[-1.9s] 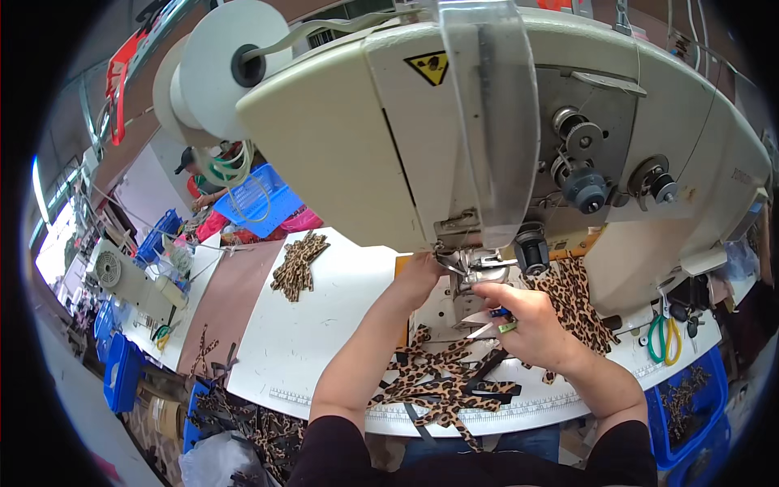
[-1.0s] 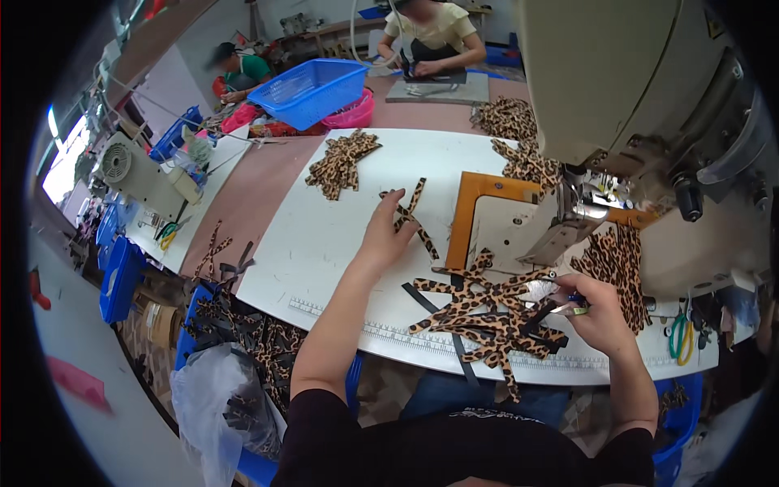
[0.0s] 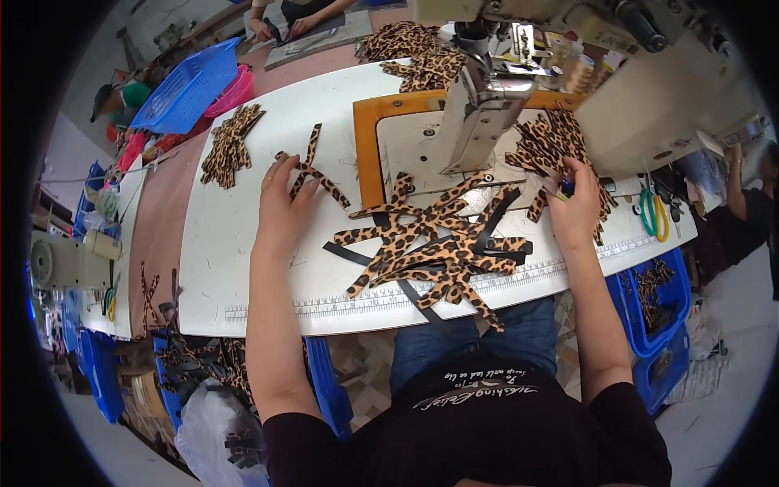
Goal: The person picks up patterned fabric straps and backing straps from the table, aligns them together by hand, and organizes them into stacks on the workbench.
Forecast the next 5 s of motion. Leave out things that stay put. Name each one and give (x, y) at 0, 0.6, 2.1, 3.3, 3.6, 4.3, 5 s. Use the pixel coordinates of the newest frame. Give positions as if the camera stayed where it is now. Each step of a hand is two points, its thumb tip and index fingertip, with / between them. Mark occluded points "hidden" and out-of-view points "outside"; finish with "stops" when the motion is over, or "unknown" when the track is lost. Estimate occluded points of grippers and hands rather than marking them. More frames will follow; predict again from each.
leopard-print cross strap: hidden (447, 253) (446, 224) (533, 260) (499, 257) (520, 250) (587, 121)
leopard-print cross strap: hidden hidden (416, 247) (437, 251) (465, 257) (507, 257) (581, 123)
left hand: (312, 182)/(294, 159) (304, 181)/(294, 167) (451, 249)/(454, 215) (444, 289)/(437, 278) (461, 303)/(458, 302) (476, 271)/(467, 269) (420, 240)/(417, 224)
right hand: (551, 184)/(567, 159) (461, 273)/(463, 241) (459, 242)/(468, 239) (543, 282)/(540, 267) (495, 279)/(487, 259) (495, 291)/(486, 273) (583, 135)/(583, 127)

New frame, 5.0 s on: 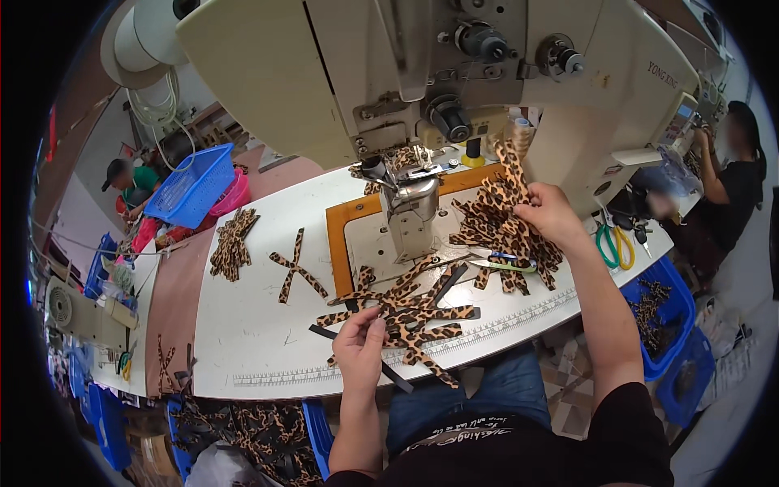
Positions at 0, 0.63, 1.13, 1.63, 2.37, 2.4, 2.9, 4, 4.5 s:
leopard-print cross strap: hidden (384, 328) (383, 320) (365, 295) (307, 298) (312, 299) (507, 251) hidden hidden
leopard-print cross strap: hidden hidden hidden hidden hidden hidden hidden (411, 326) (374, 271)
left hand: (379, 321)/(377, 309) (344, 339)/(340, 330) (342, 335)/(339, 325) (369, 297)/(366, 285) (307, 301)/(293, 293) (314, 303)/(300, 294) (405, 333)/(401, 328) (348, 358)/(344, 354) (379, 361)/(373, 351)
right hand: (514, 209)/(517, 201) (421, 338)/(421, 308) (422, 319)/(415, 311) (418, 295)/(409, 299) (381, 318)/(371, 301) (374, 319)/(364, 299) (525, 237)/(519, 215) (405, 326)/(408, 314) (406, 257)/(406, 252)

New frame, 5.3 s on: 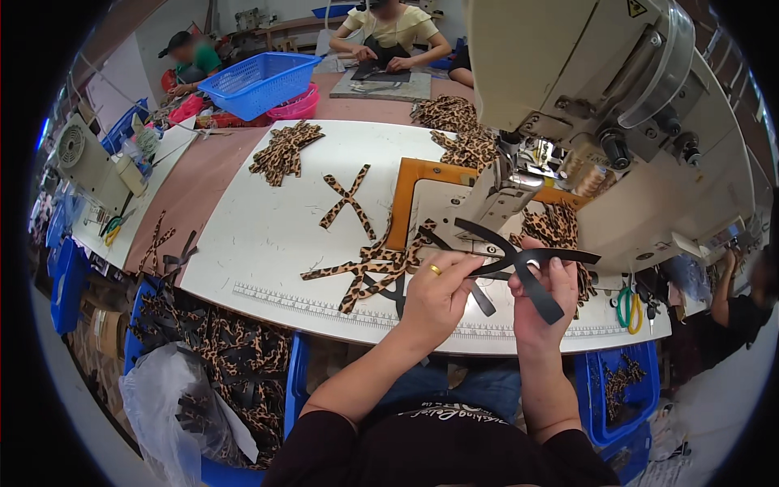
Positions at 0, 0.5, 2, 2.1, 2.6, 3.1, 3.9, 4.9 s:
leopard-print cross strap: (516, 257) (509, 285) (355, 230) (346, 232) (261, 284) (293, 268) stops
leopard-print cross strap: (362, 268) (362, 268) (286, 306) (304, 302) (267, 294) (294, 277) (289, 269) (289, 269)
leopard-print cross strap: (407, 259) (407, 259) (407, 259) (407, 259) (398, 263) (408, 261) (443, 302) hidden
left hand: (474, 278)/(478, 256) (481, 306)/(489, 290) (290, 310)/(281, 294) (303, 308)/(297, 288) (266, 292)/(270, 279) (299, 271)/(303, 271) (258, 254)/(238, 241) (260, 285)/(256, 278)
right hand: (558, 258)/(553, 248) (519, 284)/(519, 275) (404, 254)/(396, 240) (398, 278)/(389, 251) (405, 290)/(404, 271) (427, 268)/(427, 262) (462, 284)/(463, 278) (469, 286)/(478, 273)

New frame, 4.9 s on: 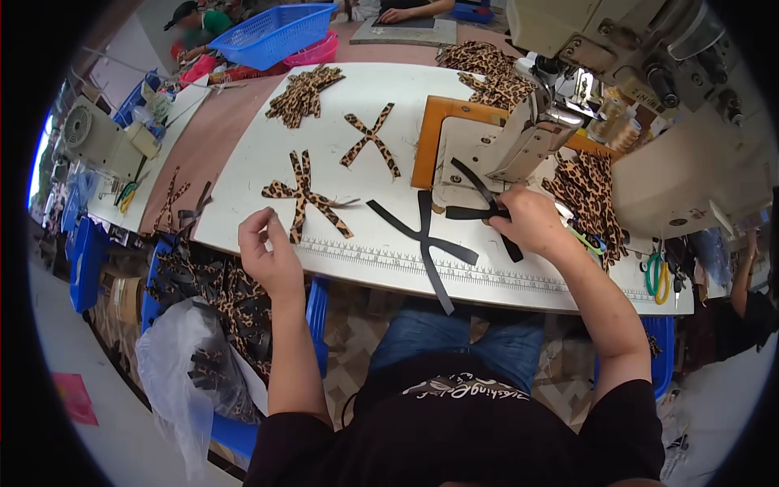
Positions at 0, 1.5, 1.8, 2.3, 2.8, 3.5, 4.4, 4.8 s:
black-backed leopard cross strap: (494, 213) (356, 138) (304, 196) stops
leopard-print cross strap: hidden hidden hidden hidden (263, 296) (352, 266) (387, 276) (381, 274)
left hand: (272, 218)/(268, 211) (400, 372)/(400, 366) (369, 368)/(368, 362) (286, 282)/(278, 277) (254, 310)/(255, 303) (351, 300)/(338, 272) (372, 281)/(376, 277) (365, 281)/(366, 272)
right hand: (497, 222)/(507, 209) (356, 135)/(346, 120) (354, 200)/(332, 199) (496, 424)/(478, 424) (615, 457)/(584, 457) (383, 260)/(365, 244) (428, 248)/(412, 239) (406, 291)/(390, 260)

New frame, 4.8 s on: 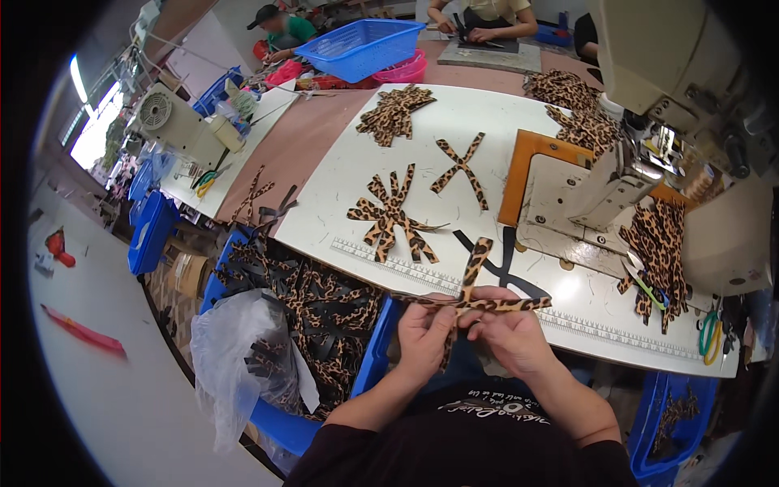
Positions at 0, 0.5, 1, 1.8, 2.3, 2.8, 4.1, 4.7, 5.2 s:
black-backed leopard cross strap: (503, 275) (503, 275) (503, 275) (506, 307) (516, 322) (464, 280) (393, 232) stops
leopard-print cross strap: (463, 303) (393, 226) (393, 216) (393, 216) (393, 216) (393, 216) hidden hidden hidden
leopard-print cross strap: hidden hidden hidden hidden hidden hidden hidden (313, 327) (368, 293)
left hand: (447, 307)/(449, 299) (390, 248)/(395, 242) (373, 252)/(371, 245) (460, 306)/(465, 304) (462, 319)/(466, 304) (435, 269)/(438, 256) (370, 319)/(362, 302) (322, 312)/(339, 319) (386, 299)/(406, 306)
right hand: (484, 322)/(473, 292) (396, 224)/(395, 210) (474, 221)/(478, 204) (512, 332)/(510, 306) (511, 321)/(509, 314) (474, 296)/(466, 274) (417, 274)/(416, 252) (417, 270)/(414, 250) (394, 296)/(391, 292)

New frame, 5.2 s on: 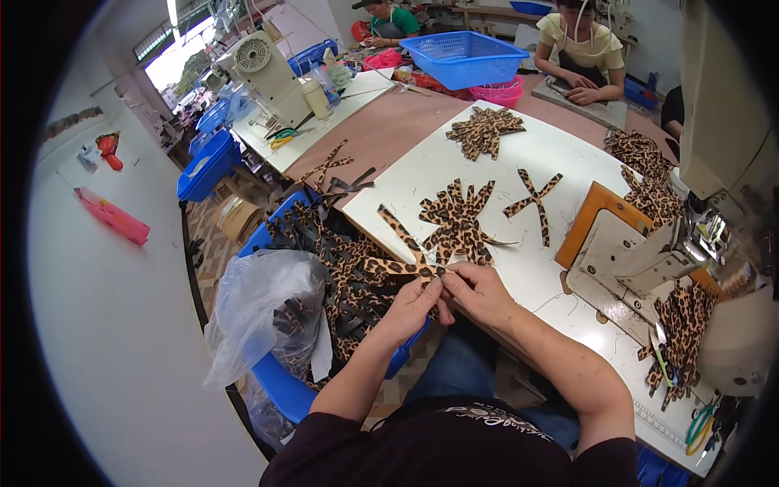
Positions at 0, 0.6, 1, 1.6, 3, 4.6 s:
leopard-print cross strap: (424, 269) (420, 270) (425, 269) (454, 224) (466, 201) (466, 201)
leopard-print cross strap: hidden hidden hidden hidden (397, 268) (461, 202)
left hand: (438, 280)/(451, 293) (417, 274)/(423, 283) (423, 269)/(428, 278) (429, 223)/(419, 222) (387, 257)/(376, 248) (456, 224)/(455, 221)
right hand: (447, 279)/(443, 276) (442, 289)/(445, 298) (447, 286)/(448, 286) (473, 261)/(480, 239) (457, 284)/(455, 263) (474, 204)/(469, 204)

